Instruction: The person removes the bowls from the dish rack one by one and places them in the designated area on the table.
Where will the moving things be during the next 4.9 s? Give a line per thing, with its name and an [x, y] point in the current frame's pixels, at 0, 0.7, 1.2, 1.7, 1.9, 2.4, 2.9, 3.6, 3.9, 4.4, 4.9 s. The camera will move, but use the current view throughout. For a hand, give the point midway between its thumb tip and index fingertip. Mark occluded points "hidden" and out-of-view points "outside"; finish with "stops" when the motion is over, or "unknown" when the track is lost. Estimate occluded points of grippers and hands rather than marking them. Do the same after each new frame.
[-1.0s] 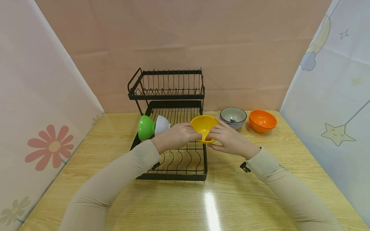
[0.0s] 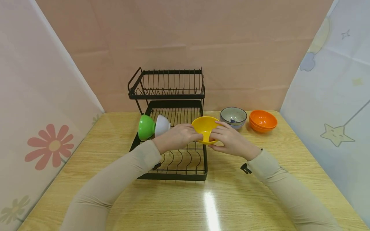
yellow bowl: [206, 130] [207, 130] [209, 130] [209, 130] [209, 130] [209, 130] [219, 122] [268, 101] [260, 106] [240, 114] [229, 122]
left hand: [202, 141] [204, 141] [205, 137] [193, 136] [191, 147] [189, 153] stops
right hand: [212, 146] [213, 146] [215, 146] [216, 146] [216, 146] [216, 146] [224, 138] [265, 112] [258, 117] [241, 127] [231, 135]

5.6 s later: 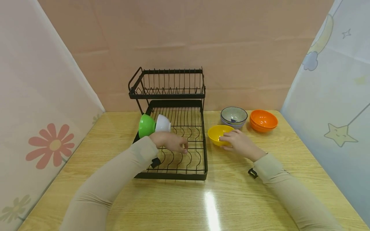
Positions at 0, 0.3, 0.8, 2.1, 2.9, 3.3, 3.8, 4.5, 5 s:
left hand: [190, 153] [190, 153] [190, 153] [189, 154] [190, 152] [190, 152] [191, 146] [163, 110] [162, 115]
right hand: [224, 146] [223, 147] [222, 147] [221, 148] [241, 124] [243, 132] [242, 138] stops

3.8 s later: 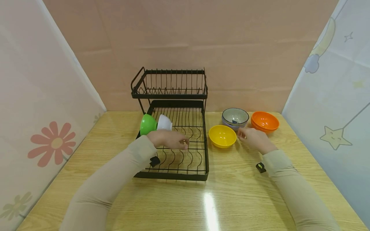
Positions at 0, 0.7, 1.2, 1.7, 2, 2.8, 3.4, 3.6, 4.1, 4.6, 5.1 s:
white bowl: [165, 124] [165, 124] [165, 127] [164, 126] [165, 125] [194, 121] [203, 123] [204, 126] stops
left hand: [192, 146] [165, 110] [164, 115] [164, 118] [164, 118] [194, 125] [200, 137] [201, 140] stops
right hand: [243, 139] [243, 139] [243, 139] [243, 139] [243, 139] [246, 141] [246, 140] [246, 141] [243, 126] [213, 133] [211, 144]

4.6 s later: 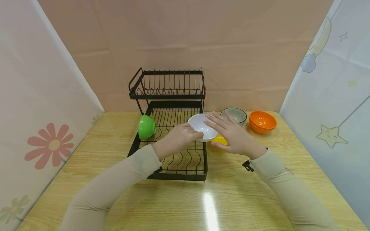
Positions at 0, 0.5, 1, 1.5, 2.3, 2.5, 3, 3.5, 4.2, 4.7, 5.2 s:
white bowl: [203, 128] [204, 128] [205, 129] [207, 129] [208, 130] [210, 129] [221, 125] [223, 132] stops
left hand: [201, 140] [202, 140] [203, 142] [197, 123] [186, 146] stops
right hand: [211, 132] [210, 143] [213, 144] [216, 145] [217, 145] [218, 144] [227, 138] [226, 140] [226, 142] [225, 144] [223, 146]

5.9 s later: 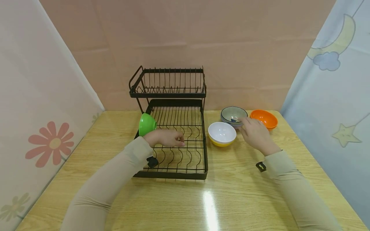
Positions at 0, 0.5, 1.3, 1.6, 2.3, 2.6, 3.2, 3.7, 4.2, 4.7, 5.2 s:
green bowl: [147, 126] [147, 126] [147, 126] [147, 126] [148, 125] [147, 125] [158, 122] [185, 122] [191, 128] stops
left hand: [187, 146] [186, 146] [149, 113] [144, 117] [146, 121] [146, 121] [160, 118] [188, 134] [189, 142] stops
right hand: [244, 125] [245, 139] stops

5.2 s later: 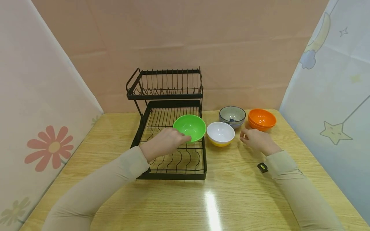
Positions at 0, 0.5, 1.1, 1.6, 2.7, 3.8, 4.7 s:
green bowl: [190, 128] [191, 128] [193, 129] [193, 130] [197, 131] [202, 129] [248, 126]
left hand: [188, 142] [190, 142] [192, 142] [193, 143] [196, 141] [173, 150] unknown
right hand: [245, 139] [234, 113] [200, 140] [201, 145] [204, 145] [210, 143] [253, 135]

